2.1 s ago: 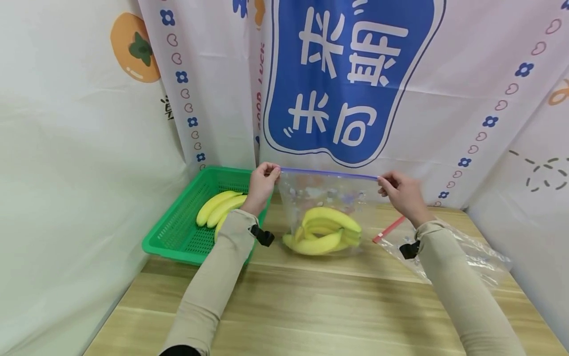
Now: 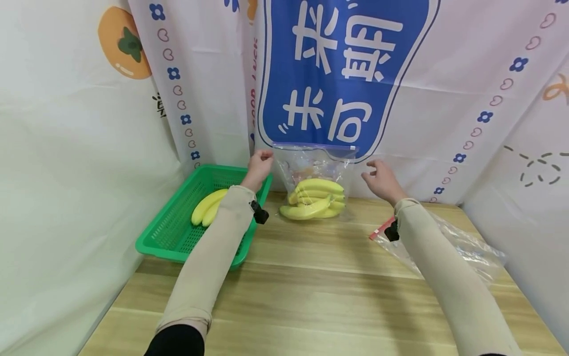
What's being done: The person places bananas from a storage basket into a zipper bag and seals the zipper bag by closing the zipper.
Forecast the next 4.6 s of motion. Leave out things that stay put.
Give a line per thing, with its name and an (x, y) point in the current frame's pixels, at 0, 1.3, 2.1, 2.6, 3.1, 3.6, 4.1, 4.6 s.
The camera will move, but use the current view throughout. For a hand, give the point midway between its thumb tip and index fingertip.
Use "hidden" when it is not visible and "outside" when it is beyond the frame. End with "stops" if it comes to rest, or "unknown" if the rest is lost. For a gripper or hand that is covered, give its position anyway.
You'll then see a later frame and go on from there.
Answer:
clear bag with red zipper: (449, 247) (441, 249) (416, 239) (387, 229) (365, 233) (358, 233) stops
left hand: (267, 156) (296, 234) (302, 231) (309, 227) (316, 212) stops
right hand: (357, 168) (368, 237) (363, 239) (347, 247) (328, 261) (322, 270) (317, 262) (314, 241)

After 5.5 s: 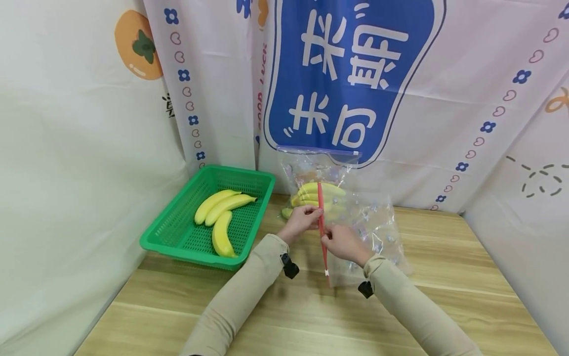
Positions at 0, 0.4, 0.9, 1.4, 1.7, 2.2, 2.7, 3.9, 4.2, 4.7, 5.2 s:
clear bag with red zipper: (361, 234) (362, 234) (361, 239) (359, 240) (355, 240) (347, 238) (348, 236) (352, 237) stops
left hand: (315, 211) (314, 210) (315, 213) (313, 213) (308, 214) (310, 221) (303, 222) (297, 221) (297, 221) (297, 222) (303, 219)
right hand: (317, 240) (319, 237) (318, 239) (322, 235) (327, 230) (334, 221) (345, 214) (357, 214) (358, 214) (361, 215) (354, 216)

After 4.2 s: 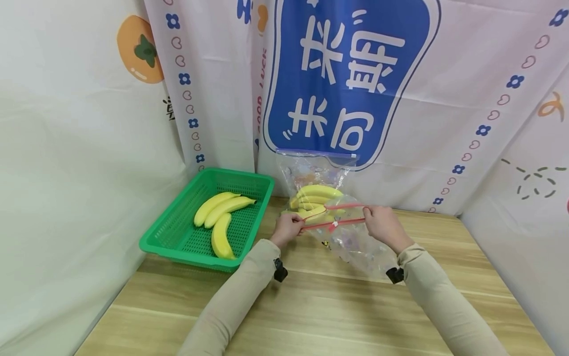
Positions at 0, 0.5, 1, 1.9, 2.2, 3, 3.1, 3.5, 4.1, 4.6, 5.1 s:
left hand: (296, 223) (296, 224) (303, 220) (270, 190) (246, 190) (228, 205) (226, 206) (224, 212) (227, 219) (229, 221) (231, 223)

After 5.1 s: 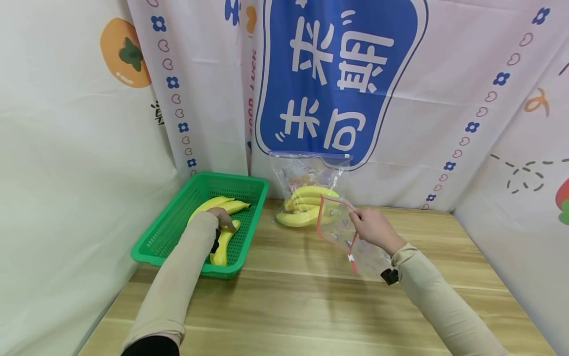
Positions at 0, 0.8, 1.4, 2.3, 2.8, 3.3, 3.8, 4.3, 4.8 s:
yellow banana: (222, 242) (218, 239) (218, 216) (242, 194) (275, 213) (303, 222) (314, 234) (322, 242) (332, 247)
left hand: (225, 228) (222, 213) (222, 192) (230, 165) (266, 185) (292, 194) (306, 206) (315, 220) (316, 229)

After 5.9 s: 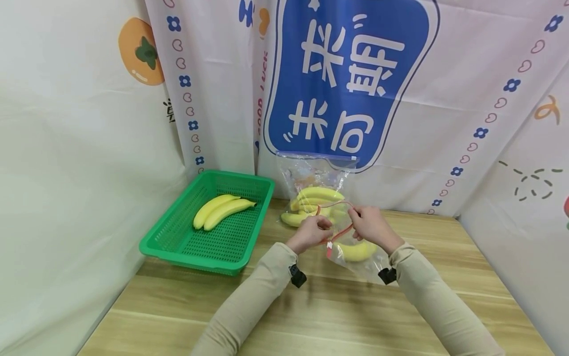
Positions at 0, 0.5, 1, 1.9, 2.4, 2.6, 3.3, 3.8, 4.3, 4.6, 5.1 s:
yellow banana: (226, 209) (226, 209) (226, 209) (226, 209) (226, 209) (226, 209) (235, 208) stops
left hand: (326, 229) (316, 223) (293, 206) (235, 196) (225, 201) (224, 203) (219, 210) (225, 215) stops

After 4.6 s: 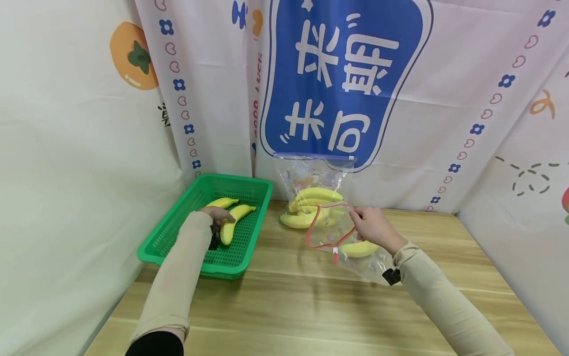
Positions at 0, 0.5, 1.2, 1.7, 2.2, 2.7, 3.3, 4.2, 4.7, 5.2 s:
yellow banana: (233, 218) (231, 216) (234, 199) (246, 197) (274, 206) (297, 219) (314, 228) (332, 230) (343, 237) (347, 241)
left hand: (224, 221) (224, 218) (223, 203) (234, 198) (259, 207) (279, 220) (298, 226) (311, 226) (324, 229) (326, 233)

